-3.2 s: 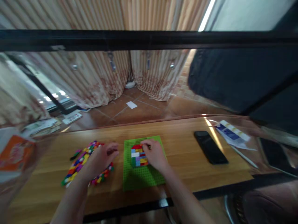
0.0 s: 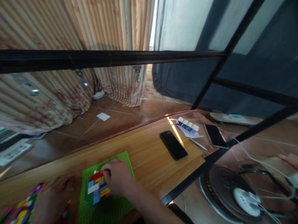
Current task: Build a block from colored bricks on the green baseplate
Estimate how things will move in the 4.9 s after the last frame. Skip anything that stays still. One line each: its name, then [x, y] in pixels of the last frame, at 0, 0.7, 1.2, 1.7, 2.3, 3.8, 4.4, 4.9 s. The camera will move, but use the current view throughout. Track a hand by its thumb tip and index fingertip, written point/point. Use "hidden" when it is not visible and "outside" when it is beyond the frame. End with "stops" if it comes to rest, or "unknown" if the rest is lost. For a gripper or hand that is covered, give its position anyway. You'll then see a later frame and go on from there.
small dark purple brick: hidden hidden [88, 182] [96, 178] [104, 174] [107, 169] [107, 171] [106, 172]
right hand: [105, 172]/[101, 174] [101, 171]/[99, 170] [89, 182]/[87, 181] [109, 163]/[111, 160] [104, 174]/[102, 172] [106, 167]/[108, 165] [106, 171]/[107, 169] [106, 172]/[107, 170]

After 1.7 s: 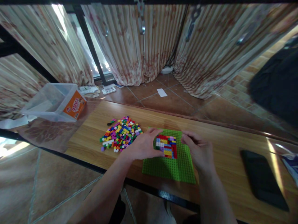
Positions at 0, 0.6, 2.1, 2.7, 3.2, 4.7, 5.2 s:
left hand: [165, 155]/[166, 133] [164, 152]/[169, 133] [165, 153]/[171, 140] stops
right hand: [183, 134]/[182, 133] [174, 140]/[171, 137] [175, 135]/[174, 135] [173, 138]/[172, 137] stops

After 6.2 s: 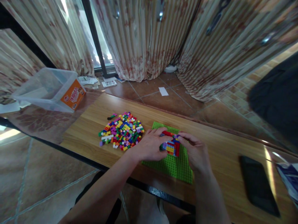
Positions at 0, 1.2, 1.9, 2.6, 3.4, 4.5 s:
left hand: [166, 153]/[173, 140] [166, 153]/[174, 140] [166, 151]/[173, 137] [141, 132]/[144, 129] [146, 134]/[147, 134] [171, 139]/[172, 137]
right hand: [178, 138]/[177, 135] [176, 138]/[177, 135] [176, 138]/[175, 135] [177, 136]/[175, 135] [177, 136]/[176, 135] [173, 137]/[171, 136]

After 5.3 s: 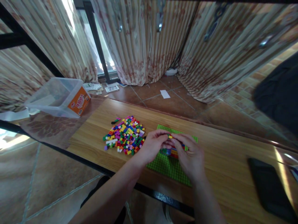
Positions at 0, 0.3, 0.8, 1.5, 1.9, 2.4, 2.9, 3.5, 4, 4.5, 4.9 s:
small yellow brick: [170, 137] [170, 138] [163, 132] [161, 134] [162, 135] [162, 135] [162, 135] [164, 137] [166, 136] [168, 136] [170, 136]
left hand: [172, 136]/[171, 136] [173, 137]/[172, 136] [162, 131]/[163, 129] [162, 133]/[163, 130] [162, 133]/[163, 131] [162, 134]/[164, 131] [162, 135]/[164, 132] [166, 137]/[166, 134] [168, 135]/[167, 134] [171, 138]/[167, 134] [173, 138]/[169, 134]

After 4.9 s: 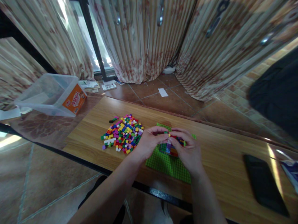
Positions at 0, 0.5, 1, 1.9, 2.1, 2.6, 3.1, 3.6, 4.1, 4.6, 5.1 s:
left hand: [172, 136]/[168, 133] [171, 135]/[168, 132] [164, 132]/[165, 131] [165, 135]/[167, 134] [165, 136]/[167, 134] [165, 136]/[167, 135] [166, 138]/[167, 136] [165, 140]/[168, 134] [169, 139]/[170, 134] [165, 135]/[167, 130] [163, 139]/[168, 137]
right hand: [171, 137]/[169, 135] [175, 136]/[172, 136] [172, 138]/[171, 138] [173, 138]/[171, 139] [172, 137]/[171, 137] [174, 136]/[172, 135] [171, 137]/[171, 136] [172, 136]/[171, 135] [169, 138]/[166, 134] [177, 135]/[175, 134] [171, 139]/[167, 139]

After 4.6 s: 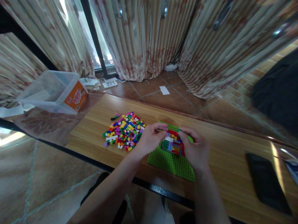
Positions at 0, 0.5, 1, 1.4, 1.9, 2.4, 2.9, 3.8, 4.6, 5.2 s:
left hand: [167, 133]/[169, 128] [165, 137]/[170, 135] [164, 137]/[169, 135] [165, 137]/[169, 135] [166, 137]/[169, 136] [166, 137]/[169, 135] [166, 137]/[169, 136] [166, 137]/[169, 135] [130, 111]/[131, 109] [125, 113]/[127, 111]
right hand: [179, 133]/[177, 131] [173, 137]/[169, 136] [173, 136]/[170, 137] [173, 136]/[171, 138] [173, 136]/[170, 138] [181, 136]/[177, 136] [181, 139]/[174, 139] [178, 137]/[170, 138] [154, 141]/[148, 139] [146, 136]/[142, 135]

